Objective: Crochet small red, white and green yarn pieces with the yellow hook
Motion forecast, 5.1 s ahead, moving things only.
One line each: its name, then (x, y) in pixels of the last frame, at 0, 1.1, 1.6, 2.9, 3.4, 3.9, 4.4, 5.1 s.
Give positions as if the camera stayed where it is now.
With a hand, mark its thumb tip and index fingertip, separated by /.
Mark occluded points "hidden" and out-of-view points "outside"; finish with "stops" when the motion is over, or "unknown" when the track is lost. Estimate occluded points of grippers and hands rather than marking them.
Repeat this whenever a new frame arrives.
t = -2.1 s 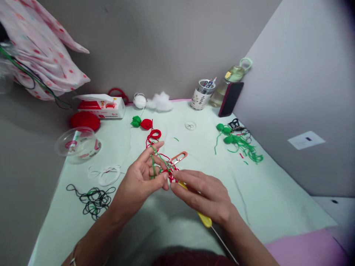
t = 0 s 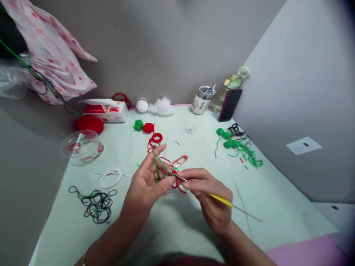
yellow crochet hook: (219, 199) (217, 180) (222, 177) (221, 187) (217, 214) (209, 216) (197, 220) (214, 204)
red, white and green crochet piece: (173, 174) (175, 172) (172, 170) (175, 170) (177, 171) (177, 172) (177, 171) (181, 172)
left hand: (177, 174)/(164, 145) (176, 173)/(170, 151) (171, 172)/(169, 156) (173, 172)/(169, 156) (180, 175)/(170, 156) (173, 174)/(167, 160) (174, 175)/(168, 160) (180, 177)/(175, 165)
right hand: (190, 189)/(182, 185) (199, 179)/(190, 179) (205, 175)/(196, 175) (197, 182)/(188, 181) (188, 190)/(178, 185) (184, 191)/(174, 184) (180, 193)/(169, 183) (189, 183)/(179, 180)

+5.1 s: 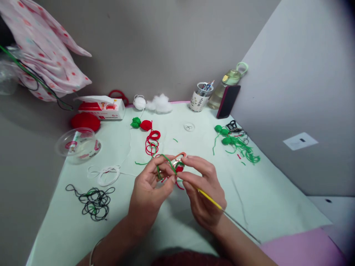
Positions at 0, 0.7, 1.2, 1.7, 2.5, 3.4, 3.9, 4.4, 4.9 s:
yellow crochet hook: (210, 199) (202, 211) (198, 220) (212, 204) (202, 215) (200, 212) (198, 216) (207, 196) (207, 170)
red, white and green crochet piece: (178, 168) (174, 176) (178, 182) (171, 175) (172, 176) (170, 175) (167, 171) stops
left hand: (177, 173)/(172, 161) (177, 172)/(173, 156) (182, 175)/(182, 156) (173, 169)/(169, 150) (176, 174)/(168, 149) (173, 175)/(166, 147) (166, 167)/(162, 145) (163, 172)/(167, 148) (167, 171)/(165, 148)
right hand: (186, 179)/(175, 176) (182, 184)/(172, 179) (180, 189)/(171, 188) (187, 187)/(176, 179) (182, 190)/(170, 185) (180, 190)/(168, 185) (178, 194)/(169, 190) (182, 186)/(172, 182) (189, 168)/(184, 167)

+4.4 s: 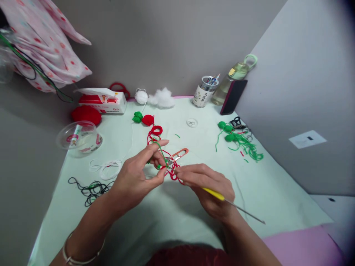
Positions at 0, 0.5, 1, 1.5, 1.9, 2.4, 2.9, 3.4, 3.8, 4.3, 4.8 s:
yellow crochet hook: (212, 193) (213, 166) (209, 161) (209, 162) (211, 162) (216, 163) (221, 162) (222, 162) (219, 165) stops
red, white and green crochet piece: (170, 167) (170, 167) (169, 166) (173, 166) (175, 167) (175, 171) (177, 175) (176, 176) (180, 174) (181, 175) (175, 171)
left hand: (166, 167)/(171, 143) (170, 166)/(169, 143) (167, 165)/(169, 146) (173, 164)/(167, 145) (176, 164)/(168, 145) (178, 162)/(174, 146) (180, 165)/(183, 149) (179, 167)/(183, 149) (182, 165)/(183, 152) (184, 169)/(182, 148) (179, 164)/(175, 145)
right hand: (186, 181)/(176, 178) (194, 164)/(189, 163) (193, 159)/(188, 160) (195, 160)/(191, 158) (198, 159)/(193, 159) (200, 160)/(195, 161) (206, 161)/(200, 161) (206, 160)/(200, 162) (201, 163)/(195, 162) stops

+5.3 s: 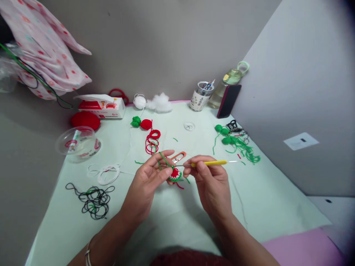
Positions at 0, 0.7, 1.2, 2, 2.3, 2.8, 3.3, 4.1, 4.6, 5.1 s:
yellow crochet hook: (212, 163) (211, 166) (213, 181) (213, 167) (214, 167) (216, 167) (217, 162) (216, 162) (220, 159) (192, 177)
red, white and green crochet piece: (175, 174) (174, 175) (174, 178) (173, 176) (173, 177) (173, 180) (174, 181) (175, 182) (174, 178) (173, 179)
left hand: (173, 166)/(174, 153) (174, 165)/(175, 155) (180, 172)/(179, 155) (176, 166)/(178, 157) (176, 167)/(178, 157) (177, 168)/(178, 160) (178, 170)/(179, 165) (179, 170)/(179, 167) (175, 167)/(176, 163) (176, 169)/(175, 165)
right hand: (198, 161)/(192, 162) (197, 163)/(190, 164) (189, 173)/(181, 172) (200, 165)/(191, 165) (200, 165)/(191, 164) (201, 163)/(193, 167) (204, 160)/(195, 167) (205, 159)/(196, 166) (207, 157)/(196, 166) (179, 174)/(173, 172)

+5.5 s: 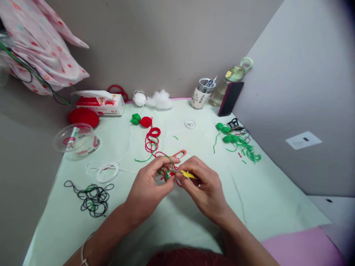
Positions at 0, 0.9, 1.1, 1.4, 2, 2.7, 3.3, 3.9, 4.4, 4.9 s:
yellow crochet hook: (187, 174) (220, 167) (221, 167) (220, 167) (222, 168) (223, 177) (226, 177) (208, 171) (208, 192) (215, 171)
red, white and green crochet piece: (169, 174) (173, 174) (173, 175) (174, 175) (174, 175) (174, 175) (179, 181) (178, 177) (177, 177) (172, 175)
left hand: (176, 175)/(179, 165) (176, 168)/(171, 167) (176, 169)/(171, 168) (177, 169)/(173, 168) (178, 171)/(173, 169) (179, 172)/(175, 166) (183, 173)/(178, 151) (182, 171)/(161, 139) (179, 168)/(172, 147) (174, 166)/(165, 141)
right hand: (178, 173)/(174, 176) (208, 163)/(193, 166) (206, 164)/(192, 167) (205, 163)/(191, 167) (207, 164)/(192, 168) (204, 171)/(190, 172) (207, 173)/(192, 171) (192, 168)/(185, 167) (185, 179)/(179, 171) (197, 169)/(189, 165)

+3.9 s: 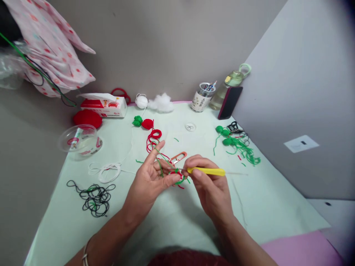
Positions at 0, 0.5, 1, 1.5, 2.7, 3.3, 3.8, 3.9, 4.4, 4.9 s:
yellow crochet hook: (208, 171) (209, 191) (215, 171) (212, 173) (219, 170) (220, 179) (218, 164) (221, 169) (224, 178) (216, 172)
red, white and green crochet piece: (180, 177) (178, 177) (174, 175) (177, 176) (173, 177) (175, 180) (172, 181) (172, 181) (172, 181) (177, 179)
left hand: (183, 171)/(163, 140) (180, 168)/(173, 149) (176, 166)/(167, 142) (182, 170)/(170, 145) (176, 167)/(173, 147) (180, 170)/(170, 145) (179, 170)/(180, 152) (179, 171)/(179, 151) (178, 171)/(177, 149) (187, 177)/(183, 153)
right hand: (193, 168)/(187, 168) (186, 179)/(181, 170) (198, 169)/(190, 165) (191, 170)/(186, 166) (203, 168)/(197, 167) (196, 175)/(188, 173) (205, 166)/(197, 168) (205, 169)/(197, 169) (200, 175)/(193, 173) (196, 172)/(187, 170)

